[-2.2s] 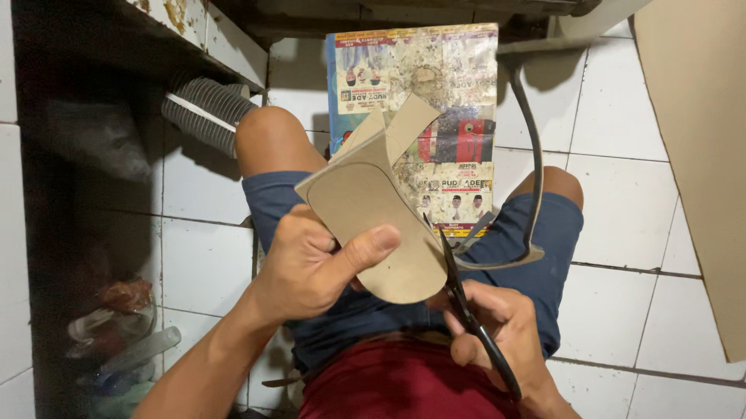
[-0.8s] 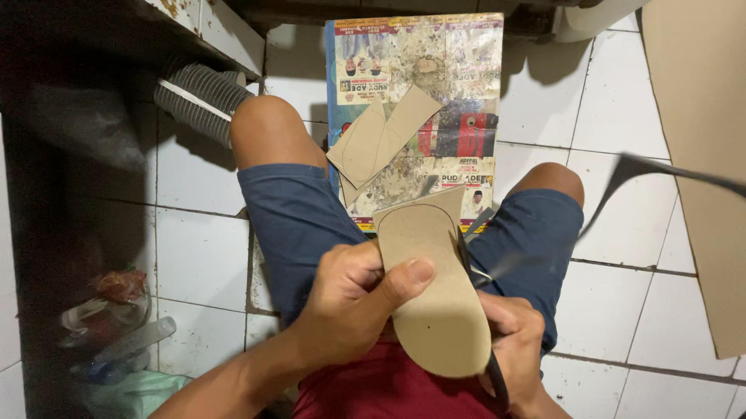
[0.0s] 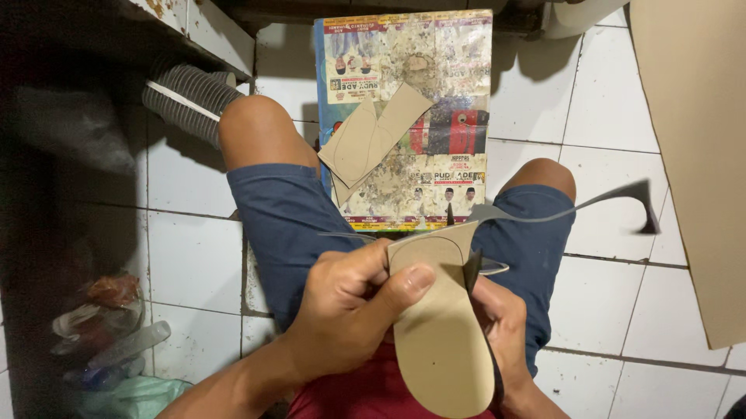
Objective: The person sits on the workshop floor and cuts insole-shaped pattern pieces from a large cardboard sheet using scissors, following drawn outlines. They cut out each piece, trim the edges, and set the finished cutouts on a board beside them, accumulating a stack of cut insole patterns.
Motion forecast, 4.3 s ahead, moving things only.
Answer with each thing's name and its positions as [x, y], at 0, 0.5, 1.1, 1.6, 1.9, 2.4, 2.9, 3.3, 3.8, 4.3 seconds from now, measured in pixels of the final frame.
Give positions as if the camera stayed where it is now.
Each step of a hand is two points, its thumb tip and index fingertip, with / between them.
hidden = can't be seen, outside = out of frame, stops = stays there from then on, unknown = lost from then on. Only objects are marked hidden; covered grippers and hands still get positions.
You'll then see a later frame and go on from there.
large black scissors: [476, 289] [468, 316] [462, 310] [466, 293] [463, 290] [467, 296] [466, 302] [461, 304] [455, 308] [510, 269]
cardboard insole cutout: [438, 324] [412, 330] [385, 337] [372, 271] [366, 279] [365, 282] [348, 263] [342, 250] [343, 240] [436, 252]
thin grey-backed offcut strip: [571, 209] [514, 189] [445, 183] [479, 235] [440, 182] [427, 187] [425, 173] [445, 188] [399, 196] [418, 153]
left hand: [421, 275]/[418, 286] [417, 273]/[375, 298] [406, 284]/[420, 296] [422, 282]/[419, 231] [400, 259]/[423, 268] [407, 265]/[432, 281] [404, 270]/[403, 272] [392, 264]/[399, 270] [389, 264]/[388, 266] [410, 216]/[417, 168]
right hand: [438, 321]/[434, 286] [433, 314]/[436, 292] [433, 335]/[437, 310] [440, 330]/[435, 293] [449, 321]/[434, 280] [464, 337]/[433, 284] [463, 346]/[425, 278] [464, 350]/[425, 293] [452, 357]/[433, 314] [459, 291]/[455, 265]

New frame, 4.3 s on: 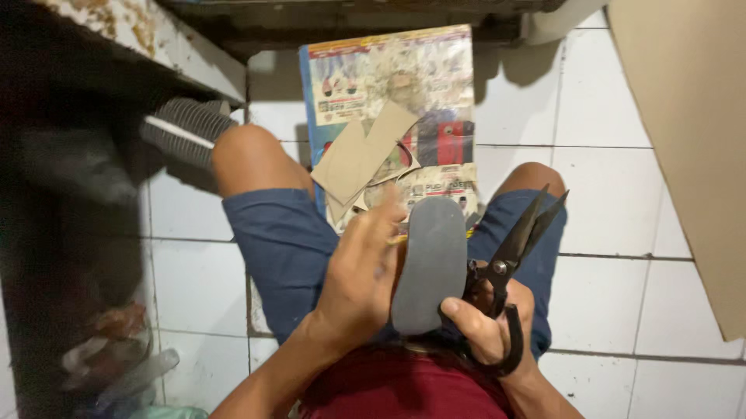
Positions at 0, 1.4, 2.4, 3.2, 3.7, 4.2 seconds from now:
large black scissors: [500, 279] [488, 187] outside [458, 196] [461, 211] [482, 208]
cardboard insole cutout: [430, 265] [439, 76] stops
cardboard insole cutout with dot mark: [343, 161] [343, 161] [343, 161] [360, 149] [349, 148] [405, 258]
thin grey-backed offcut strip: [396, 175] [417, 193] outside hidden hidden hidden
left hand: [394, 236]/[396, 189] [417, 207]/[398, 207] [464, 249]/[472, 242] [380, 152]/[366, 131] [363, 169]/[334, 116] [406, 253]/[411, 248]
right hand: [451, 304]/[447, 278] [461, 183]/[464, 188] outside [441, 212]/[443, 221] [441, 211]/[442, 231] [460, 219]/[454, 220]

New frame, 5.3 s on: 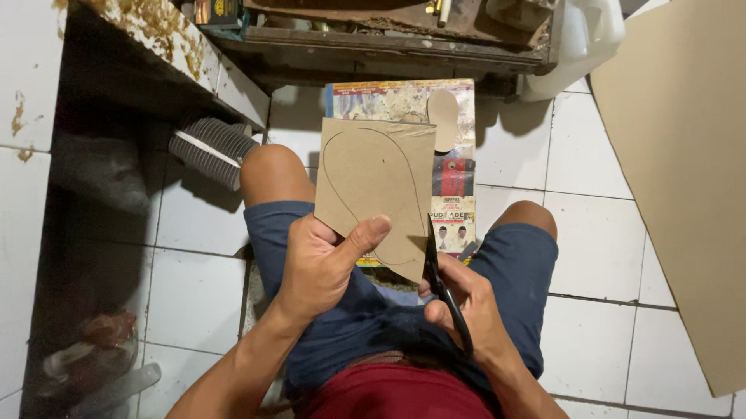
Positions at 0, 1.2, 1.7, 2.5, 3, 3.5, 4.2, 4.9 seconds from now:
large black scissors: [441, 289] [450, 309] [451, 313] [449, 315] [444, 314] [445, 317] [450, 317] [446, 323]
cardboard insole cutout with dot mark: [375, 192] [393, 245] [397, 268] [397, 290] [381, 286] [388, 296] [383, 316] [359, 321]
left hand: [380, 227]/[390, 220] [386, 259]/[396, 248] [381, 255]/[392, 243] [384, 265]/[395, 259] [384, 264]/[391, 250] [385, 269]/[398, 264] [389, 284]/[399, 285] [373, 289]/[372, 298]
right hand: [430, 311]/[418, 276] [423, 307]/[423, 285] [420, 319]/[422, 302] [422, 322]/[421, 305] [448, 333]/[407, 312] [429, 333]/[428, 317] [452, 347]/[432, 321] [446, 363]/[425, 322]

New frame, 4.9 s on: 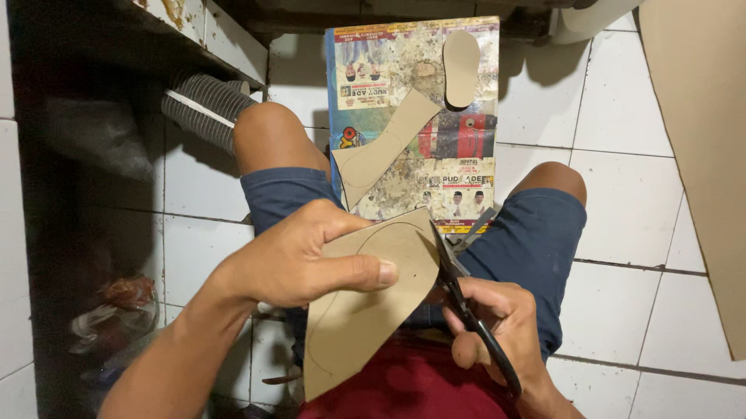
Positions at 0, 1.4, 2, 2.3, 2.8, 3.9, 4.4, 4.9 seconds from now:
large black scissors: [464, 306] [474, 295] [477, 297] [474, 298] [469, 309] [463, 307] [471, 307] [485, 346]
cardboard insole cutout with dot mark: [367, 297] [363, 241] [365, 239] [365, 235] [365, 218] [396, 224] [411, 244] [423, 270]
curved pointed cardboard offcut: hidden hidden hidden hidden hidden [461, 191] [460, 196] [462, 216]
left hand: [380, 273]/[380, 281] [402, 252]/[407, 255] [405, 245]/[412, 241] [403, 249]/[414, 241] [395, 242]/[398, 239] [398, 237]/[397, 255] [404, 241]/[410, 256] [409, 252]/[428, 268]
right hand: [463, 354]/[439, 302] [464, 326]/[437, 282] [470, 331]/[434, 269] [476, 335]/[438, 280] [468, 344]/[432, 293] [453, 347]/[441, 311] [439, 313]/[439, 300] [444, 315]/[449, 308]

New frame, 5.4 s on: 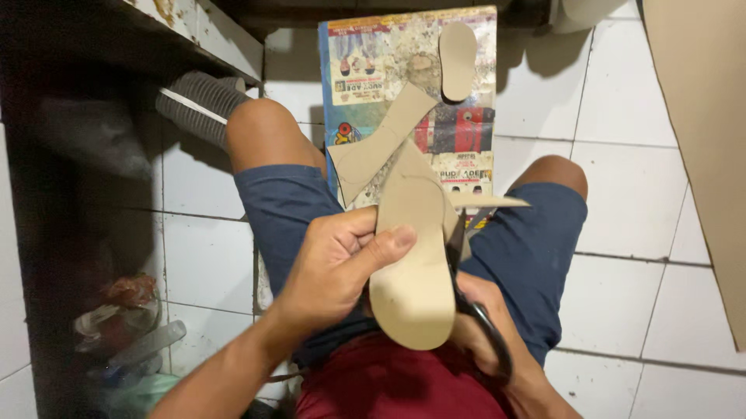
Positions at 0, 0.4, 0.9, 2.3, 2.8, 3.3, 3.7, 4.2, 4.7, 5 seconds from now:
large black scissors: [469, 303] [475, 303] [478, 297] [466, 318] [467, 285] [466, 287] [469, 292] [471, 296] [466, 302] [468, 304]
cardboard insole cutout with dot mark: [411, 258] [424, 278] [439, 302] [372, 326] [365, 244] [364, 254] [360, 248] [358, 243] [351, 226] [355, 215]
curved pointed cardboard offcut: [466, 203] [462, 182] [457, 177] [440, 199] [481, 160] [464, 180] [443, 180] [429, 185] [409, 178] [403, 217]
left hand: [402, 237]/[422, 242] [407, 242]/[413, 246] [421, 255]/[424, 266] [401, 276]/[398, 294] [425, 249]/[431, 259] [402, 246]/[416, 270] [404, 246]/[407, 277] [403, 256]/[404, 275] [399, 251]/[391, 265] [393, 245]/[380, 262]
right hand: [433, 313]/[422, 296] [433, 304]/[436, 292] [436, 311]/[435, 282] [438, 336]/[432, 311] [437, 313]/[443, 288] [453, 317]/[433, 273] [457, 326]/[432, 279] [466, 340]/[438, 280] [459, 345]/[429, 284] [448, 336]/[453, 310]

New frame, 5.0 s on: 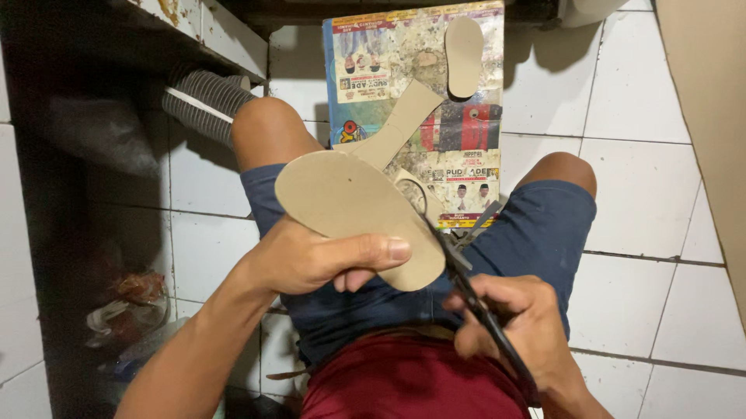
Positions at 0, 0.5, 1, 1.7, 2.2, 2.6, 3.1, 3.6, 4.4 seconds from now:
large black scissors: [476, 305] [535, 252] [566, 239] [582, 246] [584, 245] [530, 248] [576, 217] [479, 111] outside
cardboard insole cutout with dot mark: [361, 216] [445, 232] [485, 217] [462, 254] [483, 184] [476, 198] [519, 176] [457, 54] [417, 75]
long cardboard piece with drawn outline: [389, 135] [389, 135] [389, 135] [389, 135] [389, 135] [389, 135] [372, 137] [308, 108] [378, 184]
curved pointed cardboard offcut: [414, 192] [414, 192] [414, 192] [414, 192] [414, 192] [414, 192] [414, 192] [414, 192] [692, 157]
left hand: [400, 246]/[386, 264] [439, 205]/[427, 157] [474, 198]/[520, 182] [490, 252]/[502, 243] [472, 239]/[506, 207] [449, 216]/[477, 171] [425, 127]/[397, 89] [316, 96]/[318, 97] [367, 181]/[378, 165]
right hand: [455, 337]/[460, 310] [480, 269]/[473, 248] [523, 259]/[491, 242] [545, 281]/[608, 244] [519, 262]/[515, 239] [503, 253]/[472, 255] [526, 219]/[525, 221] [453, 105]/[462, 105] outside

